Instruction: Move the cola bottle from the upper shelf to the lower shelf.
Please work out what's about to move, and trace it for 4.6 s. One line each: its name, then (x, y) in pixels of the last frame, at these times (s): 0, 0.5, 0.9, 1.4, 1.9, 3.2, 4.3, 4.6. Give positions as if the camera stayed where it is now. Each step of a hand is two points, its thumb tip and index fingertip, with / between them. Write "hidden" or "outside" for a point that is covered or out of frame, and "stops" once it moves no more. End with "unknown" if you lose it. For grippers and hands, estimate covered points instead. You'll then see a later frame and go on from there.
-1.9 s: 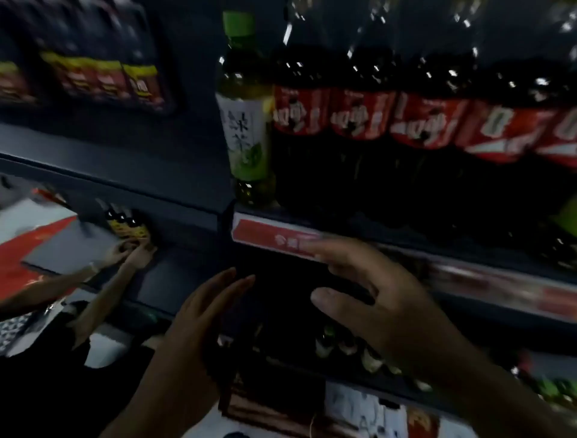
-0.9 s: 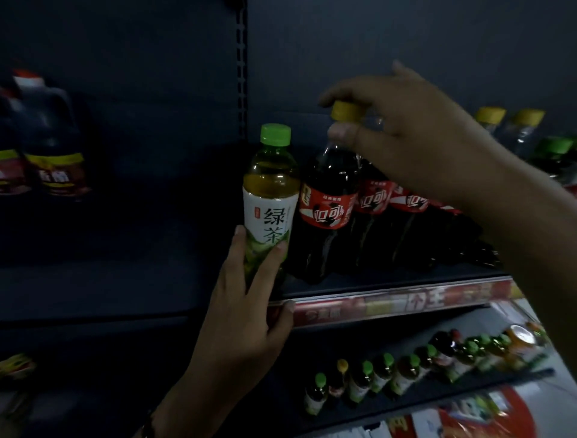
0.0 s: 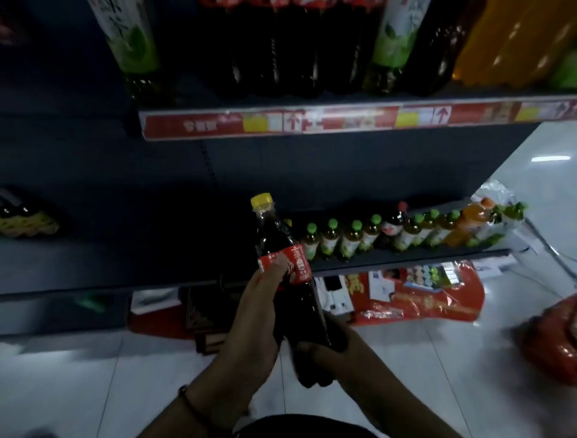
small cola bottle with yellow cap: (291, 284) (337, 362) (314, 341) (298, 280) (291, 279) (261, 248) stops
green tea bottle with green cap: hidden (270, 251) (270, 251) (270, 251) (262, 263) (260, 337) (269, 231) (157, 69)
left hand: (286, 263)/(297, 257) (333, 348)/(335, 329) (334, 355)/(302, 307) (279, 263)/(261, 234) (272, 263)/(256, 243) (253, 315)/(253, 310) (273, 235)/(211, 106) (137, 57)/outside
right hand: (291, 345)/(290, 318) outside/(346, 410) (308, 380)/(308, 366) (286, 301)/(291, 287) (281, 298)/(285, 288) (258, 358)/(262, 347) (263, 300)/(275, 234) (151, 138)/(154, 88)

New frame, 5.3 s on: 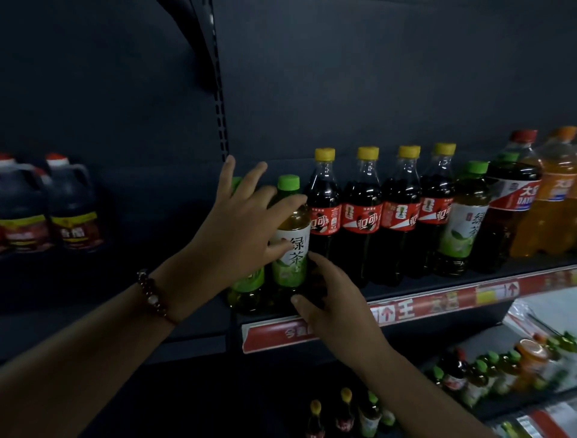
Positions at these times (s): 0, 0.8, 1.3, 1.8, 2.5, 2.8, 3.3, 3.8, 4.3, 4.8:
small cola bottle with yellow cap: (323, 219) (330, 221) (401, 270) outside outside outside outside outside outside (394, 437)
green tea bottle with green cap: (369, 416) (369, 416) (369, 416) (369, 416) (369, 416) (369, 416) (369, 416) (369, 416) (387, 433) outside
left hand: (289, 246)/(295, 194) (290, 257)/(287, 199) (414, 330)/(361, 246) outside outside outside outside (392, 427)/(380, 380) outside/(398, 421) outside
right hand: (292, 295)/(303, 245) (318, 165)/(316, 154) (436, 194)/(411, 165) outside outside outside outside outside outside outside

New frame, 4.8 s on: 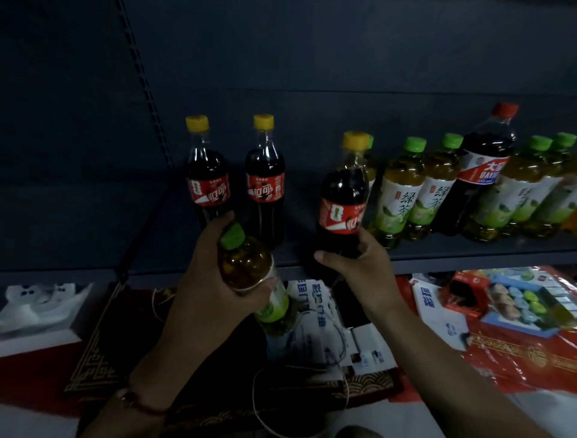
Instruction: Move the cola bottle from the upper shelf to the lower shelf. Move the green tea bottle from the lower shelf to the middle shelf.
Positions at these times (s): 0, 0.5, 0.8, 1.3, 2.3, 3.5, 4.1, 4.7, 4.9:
small cola bottle with yellow cap: (343, 215) (307, 186) (306, 174) stops
green tea bottle with green cap: (257, 280) (228, 283) (253, 283) (461, 327) hidden hidden hidden hidden hidden
left hand: (283, 295)/(239, 216) (244, 281)/(193, 213) (257, 270)/(215, 215) (382, 198)/(418, 266) unknown
right hand: (315, 256)/(327, 229) (285, 224)/(305, 198) (295, 237)/(312, 210) unknown

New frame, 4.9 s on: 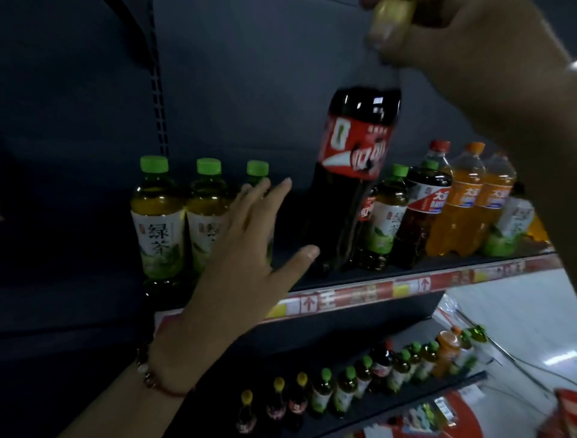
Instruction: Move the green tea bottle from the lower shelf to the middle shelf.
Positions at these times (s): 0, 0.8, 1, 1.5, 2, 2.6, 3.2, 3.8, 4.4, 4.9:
small cola bottle with yellow cap: (353, 152) outside outside outside outside outside outside (319, 391) stops
green tea bottle with green cap: (321, 392) (321, 392) (321, 392) (321, 392) (321, 392) (321, 392) outside outside outside outside
left hand: (317, 244)/(291, 177) outside outside outside outside (334, 404)/(334, 366) outside/(328, 428) outside outside outside
right hand: (365, 40)/(361, 18) outside outside outside outside outside outside (311, 421)/(316, 400) outside outside

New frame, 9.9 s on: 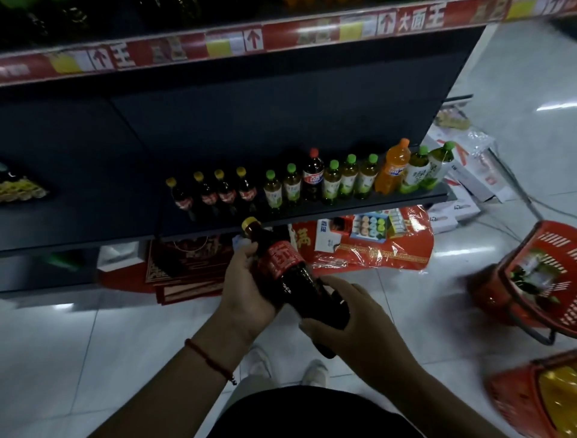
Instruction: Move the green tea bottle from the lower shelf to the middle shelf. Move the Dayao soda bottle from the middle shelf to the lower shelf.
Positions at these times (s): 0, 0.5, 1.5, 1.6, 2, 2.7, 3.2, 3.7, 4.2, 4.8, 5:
small cola bottle with yellow cap: (294, 278) (312, 268) (302, 221) (302, 219) (297, 215) (269, 191) stops
green tea bottle with green cap: (272, 191) (272, 191) (272, 191) (272, 191) (264, 215) (246, 232) (282, 252) (306, 240) (286, 204) outside outside
left hand: (263, 244)/(287, 242) (336, 258)/(313, 206) (283, 198)/(273, 163) (281, 196)/(272, 167) (270, 219)/(249, 201) (236, 224)/(230, 219) (270, 224)/(277, 225) (302, 211)/(295, 189) (296, 183)/(256, 94) outside outside
right hand: (301, 322)/(314, 279) (292, 316)/(290, 301) unknown

